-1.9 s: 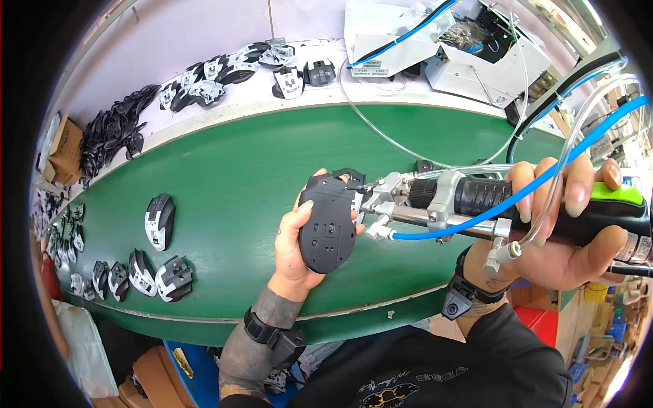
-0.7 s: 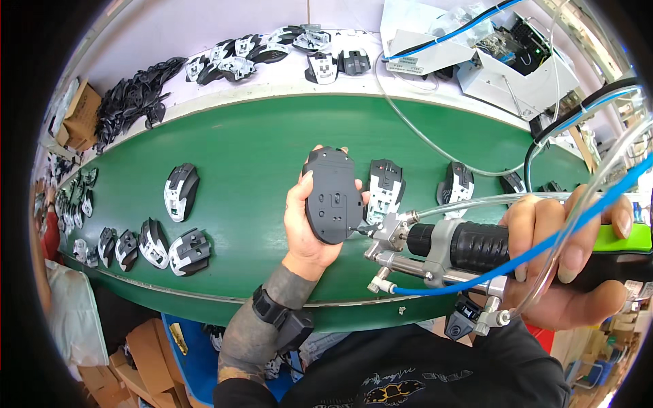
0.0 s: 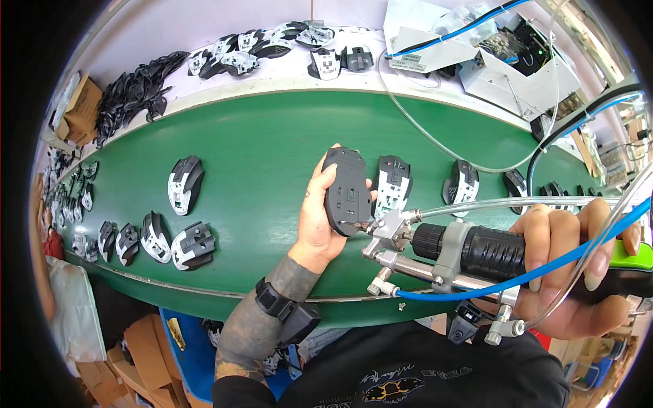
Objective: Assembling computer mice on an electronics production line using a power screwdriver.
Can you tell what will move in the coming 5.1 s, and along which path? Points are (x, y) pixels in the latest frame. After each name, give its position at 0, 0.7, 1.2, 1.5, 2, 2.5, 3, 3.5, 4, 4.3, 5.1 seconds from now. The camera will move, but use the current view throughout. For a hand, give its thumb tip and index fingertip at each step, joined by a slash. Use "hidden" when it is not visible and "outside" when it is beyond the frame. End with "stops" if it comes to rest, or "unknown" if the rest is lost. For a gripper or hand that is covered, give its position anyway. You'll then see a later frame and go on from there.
black and green power screwdriver: (531, 260) (535, 239) (557, 232) (574, 225) (567, 221) (568, 221) (559, 274) (554, 279) (572, 259) (575, 214) (582, 208)
black and white mouse: (346, 191) (390, 173) stops
black and white mouse: (185, 185) (185, 185) (214, 159) (339, 178) (373, 209) (375, 214) (345, 194) (346, 196) (331, 185) (347, 195) (345, 193)
left hand: (330, 168)/(342, 146) (260, 144)/(238, 122) (228, 149)/(220, 124) (314, 154)/(329, 129) (365, 206)/(372, 157) (369, 213)/(380, 161) (334, 191)/(340, 143) (337, 194)/(341, 143) (313, 158)/(319, 137) (318, 161)/(346, 139) (326, 161)/(341, 140)
right hand: (612, 333)/(632, 238) (628, 288)/(638, 196) (638, 283)/(638, 192) (638, 291)/(650, 208) (635, 296)/outside (632, 306)/(651, 211) unknown

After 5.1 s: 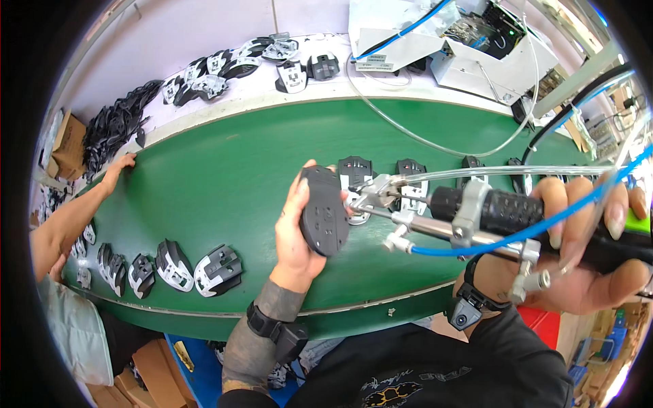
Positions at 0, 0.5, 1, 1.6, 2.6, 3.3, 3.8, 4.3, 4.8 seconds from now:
black and green power screwdriver: (541, 217) (509, 260) (512, 243) (529, 222) (581, 217) (594, 174) (592, 177) (592, 165) (596, 173)
black and white mouse: (323, 210) (306, 203) (309, 178) (321, 193) stops
bunch of three black and white mice: (174, 266) (174, 266) (174, 266) (174, 266) (136, 268) (135, 274) (139, 257) (156, 165) (230, 68)
left hand: (301, 185)/(314, 160) (274, 178)/(294, 153) (328, 188)/(313, 158) (275, 268)/(251, 225) (164, 266)/(132, 246) (156, 282)/(115, 267) (171, 267)/(131, 245) (193, 172)/(158, 141) (248, 73)/(211, 66)
right hand: (623, 308)/(646, 189) (609, 345)/(631, 224) unknown

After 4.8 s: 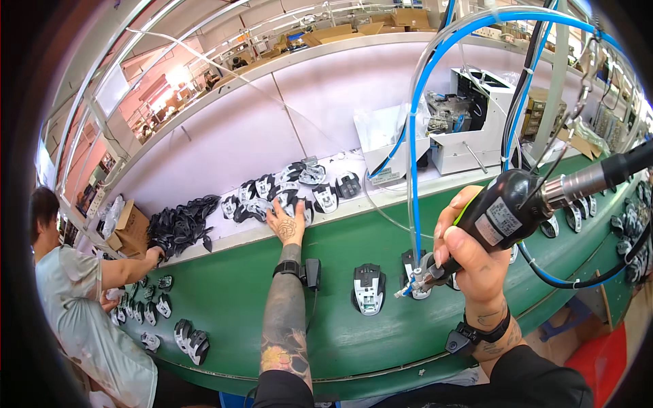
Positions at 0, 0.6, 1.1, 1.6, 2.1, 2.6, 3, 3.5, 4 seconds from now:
black and green power screwdriver: (488, 222) (513, 205) (511, 210) (507, 206) (507, 211) (508, 214) (511, 214) (514, 216) (518, 215)
pair of black and white mice: (191, 341) (193, 337) (184, 333) (223, 296) (283, 229) (285, 221) (285, 221) (285, 221) (270, 209)
black and white mouse: (258, 208) (258, 208) (258, 208) (258, 208) (258, 208) (255, 201) (218, 217) (238, 232) (238, 232)
left hand: (303, 204)/(274, 198) (214, 342)/(195, 327) (198, 326)/(179, 323) (227, 302)/(203, 284) (257, 212)/(240, 215) (249, 219)/(249, 207) (222, 224)/(217, 221) (261, 233)/(239, 217) (268, 227)/(253, 211)
right hand: (440, 237)/(456, 200) (489, 198)/(491, 172) (496, 204)/(490, 174) (479, 206)/(483, 180) (478, 211)/(483, 183) (475, 210)/(482, 179) (480, 212)/(488, 179) stops

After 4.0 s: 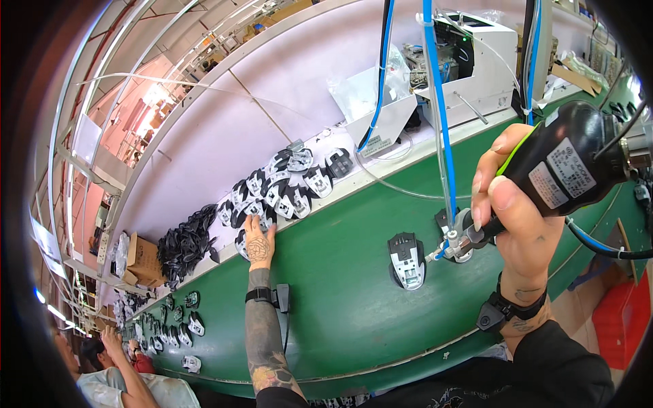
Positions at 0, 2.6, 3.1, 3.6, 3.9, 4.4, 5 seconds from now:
black and green power screwdriver: (541, 175) (553, 319) stops
left hand: (273, 226)/(254, 214) (389, 288)/(382, 277) unknown

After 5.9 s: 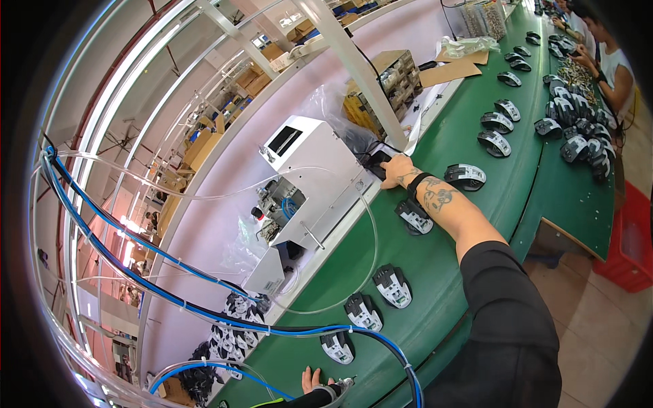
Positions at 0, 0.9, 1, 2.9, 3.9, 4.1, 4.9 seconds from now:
left hand: (334, 382)/(320, 371) (337, 377)/(323, 367) (337, 377)/(323, 367) outside outside outside unknown
right hand: (384, 186)/(382, 163) (431, 183)/(437, 153) (442, 193)/(449, 163) outside outside outside unknown

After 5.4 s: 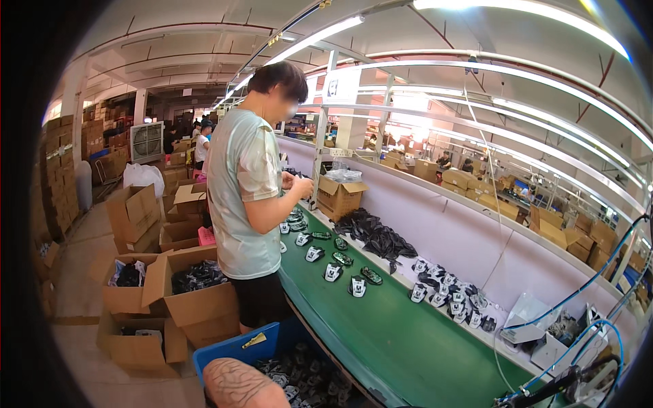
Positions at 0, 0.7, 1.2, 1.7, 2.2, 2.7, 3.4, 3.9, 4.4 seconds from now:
black and green power screwdriver: (551, 388) (551, 388) (551, 388) (551, 388) (551, 388) (551, 388) (512, 374) (533, 375) (537, 385)
right hand: (315, 174)/(311, 160) (341, 188)/(339, 175) (367, 216)/(370, 201) (464, 322)/(473, 314) unknown

